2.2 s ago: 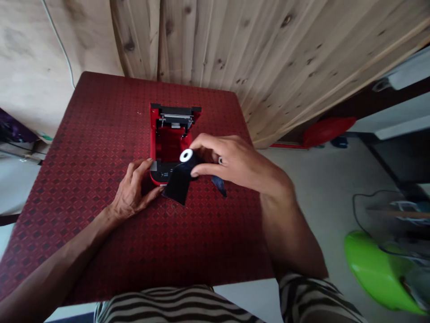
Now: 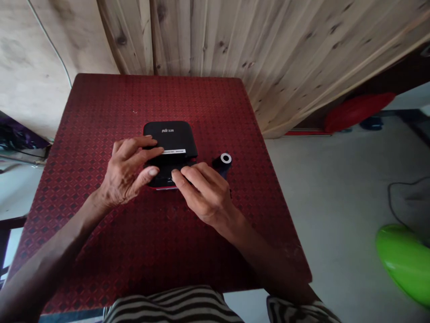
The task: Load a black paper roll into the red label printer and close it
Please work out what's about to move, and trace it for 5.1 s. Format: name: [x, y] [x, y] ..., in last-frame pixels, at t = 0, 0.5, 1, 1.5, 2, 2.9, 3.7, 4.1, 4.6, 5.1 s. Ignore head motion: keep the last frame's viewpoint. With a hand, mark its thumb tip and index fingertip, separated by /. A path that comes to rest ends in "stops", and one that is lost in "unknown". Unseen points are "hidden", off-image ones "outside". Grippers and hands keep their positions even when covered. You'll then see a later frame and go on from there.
black paper roll with white core: hidden hidden hidden hidden [169, 155] [165, 152] [214, 128] [210, 137] stops
black paper roll with white core: [222, 162] [222, 162] [222, 162] [222, 162] [222, 162] [222, 162] [222, 162] [222, 162] [223, 161] [175, 156]
left hand: [156, 171]/[164, 152] [168, 198]/[165, 159] [156, 190]/[150, 172] [156, 189]/[150, 171] [158, 188]/[151, 169] stops
right hand: [181, 179]/[169, 179] [182, 177]/[170, 175] [202, 191]/[195, 188] [188, 194]/[190, 185] [190, 194]/[188, 186] [169, 149]/[169, 150] [214, 137]/[213, 127] [208, 143]/[210, 136] [223, 169]/[218, 157] [187, 159]/[170, 148]

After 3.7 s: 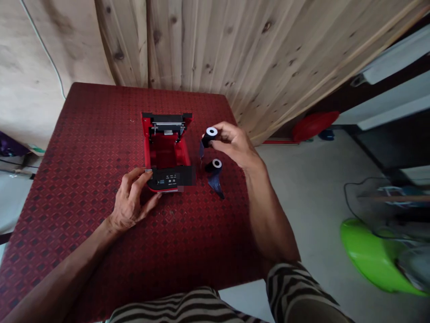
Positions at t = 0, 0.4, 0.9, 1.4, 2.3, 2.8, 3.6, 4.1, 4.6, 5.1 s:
black paper roll with white core: [209, 137] [204, 145] stops
black paper roll with white core: [214, 167] [214, 167] [216, 165] [180, 160] [162, 160] [162, 164] [171, 161] stops
left hand: [158, 192]/[151, 170] [158, 192]/[151, 171] [159, 192]/[151, 170] [158, 193]/[151, 172] [158, 194]/[150, 172] [158, 193]/[151, 171] [161, 136]/[166, 129] [171, 195]/[168, 166] [160, 194]/[154, 172] [158, 192]/[155, 174]
right hand: [208, 145]/[207, 136] [201, 151]/[203, 144] [216, 174]/[211, 163] [188, 164]/[172, 154] [169, 153]/[161, 154] [174, 173]/[164, 173] [185, 178]/[178, 178] [185, 179]/[177, 180] [199, 188]/[199, 178] [191, 188]/[188, 190]

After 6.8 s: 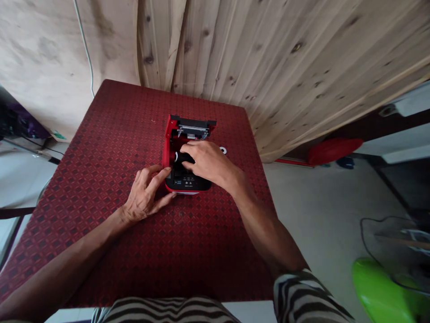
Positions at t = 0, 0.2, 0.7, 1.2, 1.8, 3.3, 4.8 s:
black paper roll with white core: [222, 151] [222, 151] [222, 151] [222, 151] [256, 155] [183, 162] hidden
black paper roll with white core: [182, 159] [192, 157] [226, 186] stops
left hand: [173, 192]/[170, 169] [173, 192]/[170, 168] [173, 192]/[170, 167] [173, 190]/[171, 166] [173, 191]/[170, 166] [173, 194]/[171, 169] [184, 195]/[185, 166]
right hand: [184, 162]/[180, 157] [193, 161]/[189, 152] [225, 189]/[223, 181] [241, 171]/[241, 159] [248, 162]/[244, 150] [182, 176]/[180, 175] [198, 181]/[193, 174]

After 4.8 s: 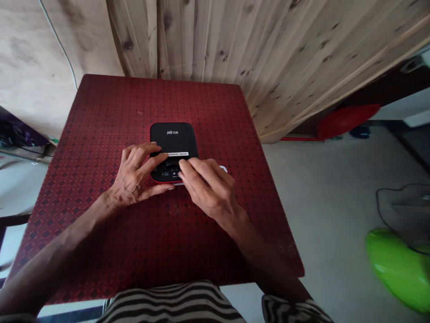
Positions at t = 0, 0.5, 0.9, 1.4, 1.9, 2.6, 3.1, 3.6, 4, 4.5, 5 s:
black paper roll with white core: hidden hidden hidden hidden [172, 152] [166, 147] [164, 147] [220, 130] [215, 140] stops
black paper roll with white core: [222, 170] [222, 170] [222, 170] [222, 170] [222, 170] [222, 170] [222, 170] [222, 170] [222, 170] [220, 172] [167, 151]
left hand: [173, 187]/[169, 157] [163, 184]/[160, 166] [161, 183]/[159, 164] [161, 183]/[156, 165] [161, 182]/[157, 161] [161, 182]/[153, 161] stops
right hand: [183, 171]/[177, 164] [186, 204]/[185, 198] [188, 196]/[196, 175] [184, 199]/[198, 175] [185, 198]/[193, 177] [172, 145]/[169, 148] [172, 148]/[168, 145] [219, 138]/[222, 130] [215, 147]/[217, 138] [217, 176]/[212, 167] [180, 153]/[169, 152]

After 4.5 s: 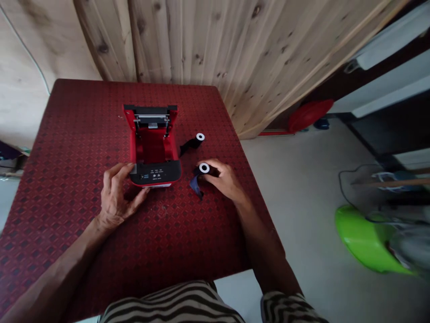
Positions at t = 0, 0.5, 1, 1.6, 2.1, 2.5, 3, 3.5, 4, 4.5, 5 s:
black paper roll with white core: [202, 170] [152, 153] [150, 153] [149, 157] [148, 160] [151, 158] stops
left hand: [148, 186]/[133, 163] [146, 188]/[132, 166] [147, 188]/[132, 165] [147, 188]/[131, 164] [145, 192]/[133, 165] [134, 121]/[125, 88] [136, 174]/[147, 159] [141, 176]/[145, 159] [143, 188]/[136, 168] stops
right hand: [201, 175]/[196, 166] [162, 155]/[151, 155] [159, 149]/[153, 153] [158, 151]/[149, 159] [159, 167]/[156, 171] [165, 175]/[160, 176] [167, 170]/[163, 173] [168, 172]/[162, 171] [178, 195]/[177, 187] [176, 193]/[173, 189] [178, 192]/[175, 189]

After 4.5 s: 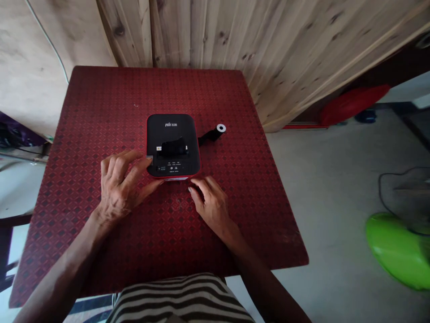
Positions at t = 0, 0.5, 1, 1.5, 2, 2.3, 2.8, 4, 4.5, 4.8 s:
black paper roll with white core: [216, 133] [216, 133] [216, 133] [216, 133] [216, 133] [216, 133] [216, 133] [169, 146] [168, 145] [167, 149]
black paper roll with white core: [170, 150] [170, 150] [168, 147] [166, 145] [218, 143] [221, 164] stops
right hand: [191, 188]/[188, 183] [194, 187]/[191, 184] [176, 138]/[171, 144] [171, 145]/[168, 142] [219, 154]/[220, 137] [217, 169]/[219, 161] [225, 143]/[228, 123] [176, 145]/[171, 145] [175, 141]/[169, 144] [172, 160]/[169, 163]

